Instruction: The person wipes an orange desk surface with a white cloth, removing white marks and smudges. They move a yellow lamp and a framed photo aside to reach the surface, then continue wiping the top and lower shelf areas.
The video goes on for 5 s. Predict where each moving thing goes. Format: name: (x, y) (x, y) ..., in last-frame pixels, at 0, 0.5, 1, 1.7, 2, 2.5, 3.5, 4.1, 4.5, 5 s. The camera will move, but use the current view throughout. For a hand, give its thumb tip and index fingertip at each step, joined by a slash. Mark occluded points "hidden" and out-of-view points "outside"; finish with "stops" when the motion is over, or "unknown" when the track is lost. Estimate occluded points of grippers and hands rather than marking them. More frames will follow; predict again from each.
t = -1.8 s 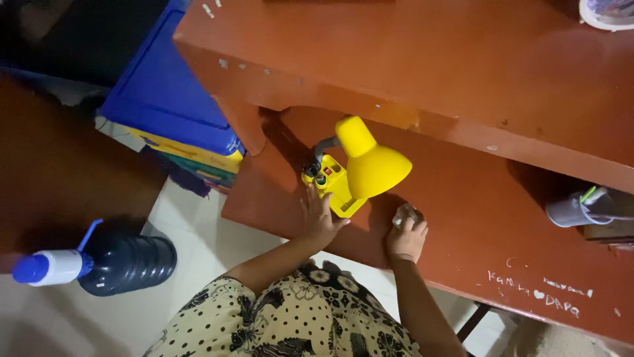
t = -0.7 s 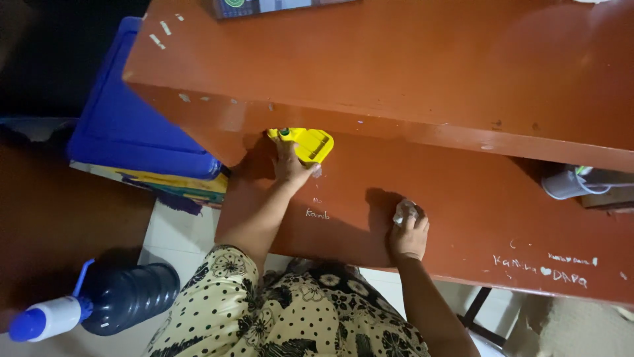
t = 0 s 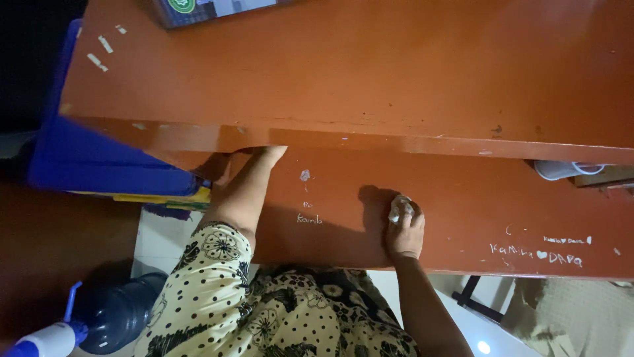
crumpled white cloth: (400, 208) (403, 206) (400, 204) (424, 191) (434, 161) (254, 187) (278, 154) (294, 141) (259, 154) (401, 187)
left hand: (291, 112)/(281, 97) (302, 113)/(287, 93) (293, 176)/(272, 147) (266, 220)/(245, 205) (274, 225)/(253, 205) (270, 224)/(249, 203) (255, 211)/(236, 196) (250, 213)/(233, 195) (248, 214)/(232, 195) (244, 211)/(227, 192)
right hand: (393, 215)/(405, 201) (396, 214)/(405, 201) (392, 213)/(402, 196) (416, 195)/(431, 182) (432, 151)/(448, 154) (252, 190)/(255, 176) (292, 144)/(308, 141) (297, 141)/(294, 139) (263, 165)/(265, 151) (390, 194)/(410, 178)

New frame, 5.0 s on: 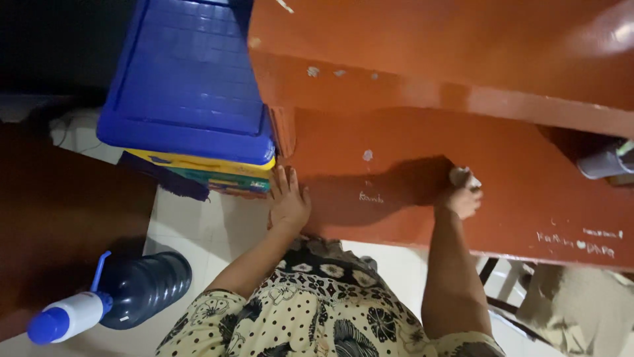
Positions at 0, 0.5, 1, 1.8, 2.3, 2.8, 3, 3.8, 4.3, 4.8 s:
crumpled white cloth: (464, 179) (347, 192) (505, 231) (472, 233) (308, 221) (410, 206) (307, 200) (317, 208) (397, 183) (357, 134)
left hand: (306, 189)/(290, 167) (298, 186)/(291, 171) (299, 185)/(289, 168) (295, 186)/(285, 168) (290, 192)/(283, 175) (260, 194)/(269, 193) (249, 193)/(258, 192) (301, 194)/(301, 178) (299, 198)/(294, 175) (301, 198)/(296, 175)
right hand: (451, 186)/(474, 171) (356, 213)/(350, 195) (493, 242)/(507, 223) (455, 234)/(472, 221) (316, 239)/(314, 229) (393, 209)/(415, 200) (314, 218)/(321, 204) (325, 227)/(318, 208) (385, 193)/(403, 172) (360, 146)/(366, 127)

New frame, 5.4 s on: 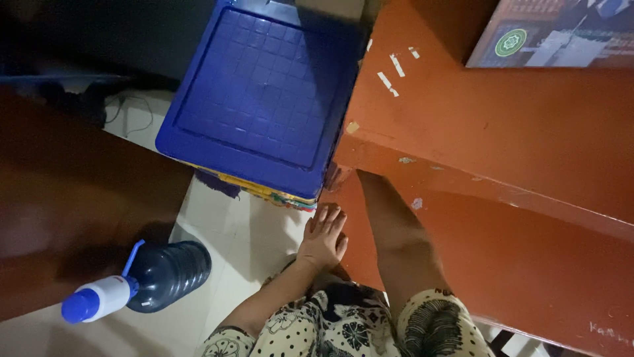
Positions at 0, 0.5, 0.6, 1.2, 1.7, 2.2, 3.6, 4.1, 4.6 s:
crumpled white cloth: (391, 177) (379, 176) (435, 189) (364, 219) (461, 286) (371, 252) hidden hidden (424, 189)
left hand: (344, 240)/(342, 215) (346, 239)/(342, 214) (345, 240)/(342, 214) (345, 242)/(340, 212) (346, 237)/(346, 213) (347, 234)/(346, 213) (363, 231)/(359, 206) (365, 230)/(362, 205) (365, 226)/(358, 201)
right hand: (368, 154)/(373, 143) (387, 195)/(383, 177) (430, 208)/(442, 187) (357, 241)/(368, 214) (449, 295)/(464, 277) (370, 275)/(368, 257) (500, 175)/(510, 170) (454, 155)/(463, 141) (414, 187)/(416, 166)

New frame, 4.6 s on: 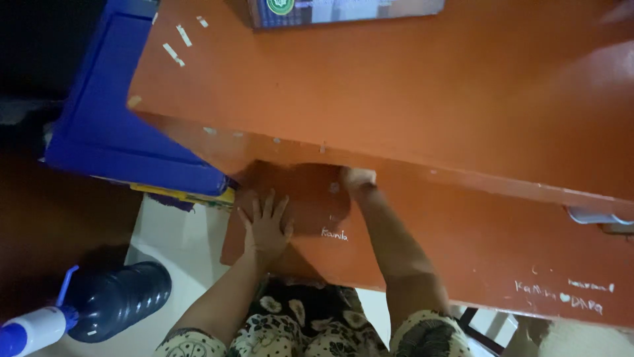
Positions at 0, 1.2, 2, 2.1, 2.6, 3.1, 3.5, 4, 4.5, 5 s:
crumpled white cloth: (352, 176) (327, 203) (293, 255) (291, 255) (425, 276) (363, 245) (548, 280) (397, 189) (548, 204) (387, 171)
left hand: (292, 220)/(285, 196) (286, 220)/(280, 196) (287, 218)/(282, 194) (288, 220)/(282, 195) (297, 234)/(296, 209) (346, 224)/(340, 207) (374, 220)/(355, 200) stops
right hand: (341, 175)/(341, 154) (327, 230)/(318, 208) (296, 276)/(291, 255) (293, 278)/(279, 257) (409, 277)/(422, 262) (370, 268)/(368, 249) (519, 277)/(540, 267) (399, 203)/(404, 191) (533, 205)/(562, 207) (392, 192)/(397, 177)

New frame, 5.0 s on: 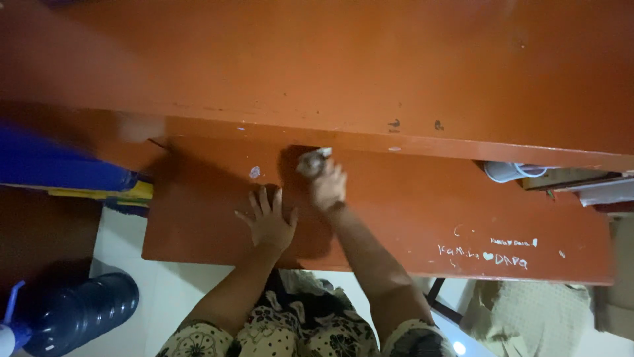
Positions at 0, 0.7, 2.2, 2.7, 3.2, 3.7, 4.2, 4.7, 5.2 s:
crumpled white cloth: (314, 161) hidden (487, 226) (325, 246) (438, 248) (336, 233) (514, 264) (515, 250) (622, 237)
left hand: (294, 211)/(277, 190) (294, 208)/(275, 188) (294, 205)/(276, 183) (293, 204)/(275, 183) (295, 204)/(277, 182) (296, 204)/(285, 183) (304, 207)/(292, 188) (383, 207)/(359, 188) (385, 209)/(359, 191)
right hand: (321, 182)/(325, 166) (346, 135)/(350, 117) (476, 224)/(492, 221) (330, 270)/(320, 251) (421, 247)/(431, 235) (338, 255)/(330, 236) (498, 272)/(509, 255) (510, 270)/(512, 246) (609, 233)/(625, 227)

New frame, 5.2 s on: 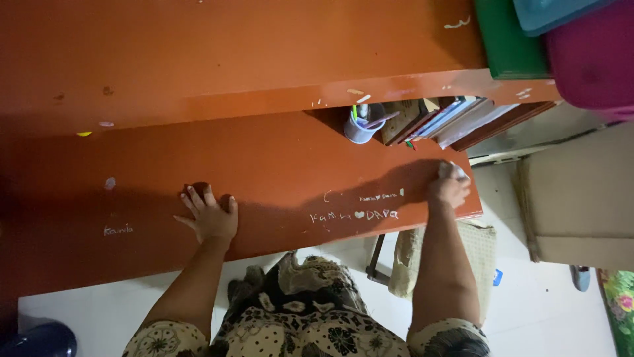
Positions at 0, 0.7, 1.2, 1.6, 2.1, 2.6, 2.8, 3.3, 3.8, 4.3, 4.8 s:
crumpled white cloth: (452, 173) (450, 162) (460, 189) (301, 195) hidden hidden hidden (316, 146) (425, 154) (427, 141) (400, 182)
right hand: (442, 172)/(452, 163) (437, 175)/(452, 154) (440, 201)/(463, 177) (313, 212)/(307, 193) (303, 106)/(302, 88) (284, 120)/(279, 100) (282, 127)/(277, 107) (324, 167)/(317, 148) (410, 162)/(419, 147) (423, 159)/(432, 140) (396, 193)/(408, 184)

